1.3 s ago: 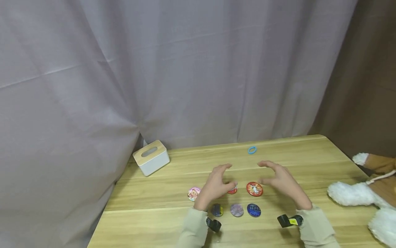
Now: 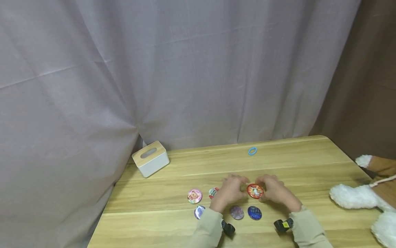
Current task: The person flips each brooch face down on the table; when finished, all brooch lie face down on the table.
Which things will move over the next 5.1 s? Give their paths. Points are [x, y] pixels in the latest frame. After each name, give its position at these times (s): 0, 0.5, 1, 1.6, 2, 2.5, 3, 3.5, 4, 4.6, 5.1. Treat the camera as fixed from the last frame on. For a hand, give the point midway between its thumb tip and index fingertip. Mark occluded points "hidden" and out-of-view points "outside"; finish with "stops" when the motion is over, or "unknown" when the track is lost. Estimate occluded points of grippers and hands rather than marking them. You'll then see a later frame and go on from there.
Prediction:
large red-orange brooch: [256, 191] [248, 193] [247, 194] [245, 194] [248, 191] [249, 186] [250, 190] [252, 190] [252, 191] [251, 191] hidden
left hand: [255, 189] [257, 193] [255, 195] [246, 196] [249, 192] [250, 186] [252, 186] [254, 191] [252, 194] [250, 193] [241, 187]
right hand: [263, 192] [260, 194] [255, 194] [253, 196] [254, 193] [258, 189] [261, 190] [262, 191] [262, 192] [259, 189] [246, 185]

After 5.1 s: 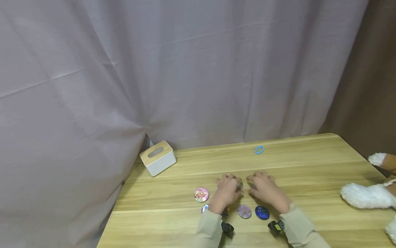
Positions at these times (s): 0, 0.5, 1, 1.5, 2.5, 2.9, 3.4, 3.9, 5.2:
left hand: [248, 186] [241, 192] [239, 189] [241, 187] [241, 186] [240, 188] [239, 191] [234, 191] [227, 195]
right hand: [254, 184] [246, 190] [246, 191] [246, 188] [247, 187] [246, 186] [247, 188] [242, 186] [233, 193]

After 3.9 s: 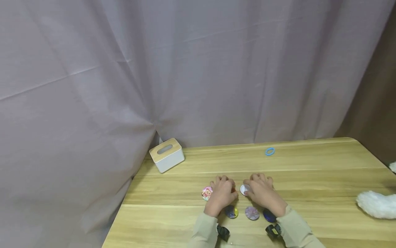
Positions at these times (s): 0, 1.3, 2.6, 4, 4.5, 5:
left hand: [241, 192] [234, 195] [233, 185] [234, 192] [229, 191] [217, 189]
right hand: [250, 187] [240, 193] [240, 187] [239, 190] [232, 187] [226, 190]

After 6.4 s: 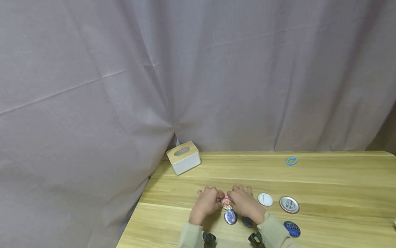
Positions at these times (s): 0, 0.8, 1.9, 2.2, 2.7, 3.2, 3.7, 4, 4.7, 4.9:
pink cartoon brooch: [227, 202] [228, 202] [227, 195] [226, 193] [226, 195] stops
left hand: [228, 202] [227, 206] [230, 197] [227, 196] [227, 193] [228, 195] [228, 196] [227, 196] [229, 192] [229, 196]

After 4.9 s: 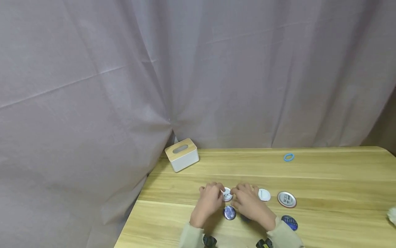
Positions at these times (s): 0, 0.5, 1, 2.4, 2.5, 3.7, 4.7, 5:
left hand: [228, 192] [228, 204] [231, 213] [230, 209] [230, 210] [241, 208] [246, 214] [247, 211]
right hand: [238, 198] [238, 209] [238, 215] [238, 213] [238, 213] [248, 209] [255, 218] [257, 214]

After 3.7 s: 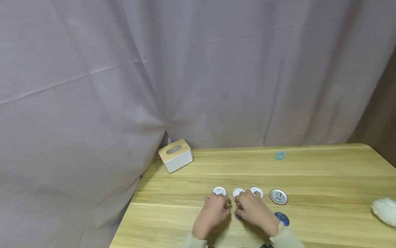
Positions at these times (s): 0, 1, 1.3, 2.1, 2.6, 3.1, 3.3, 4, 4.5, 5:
left hand: [235, 207] [240, 213] [241, 210] [241, 210] [240, 212] [240, 211] [245, 209] [259, 211] [261, 218] [262, 212]
right hand: [242, 208] [248, 216] [251, 212] [250, 212] [250, 211] [251, 212] [256, 208] [273, 212] [273, 219] [271, 215]

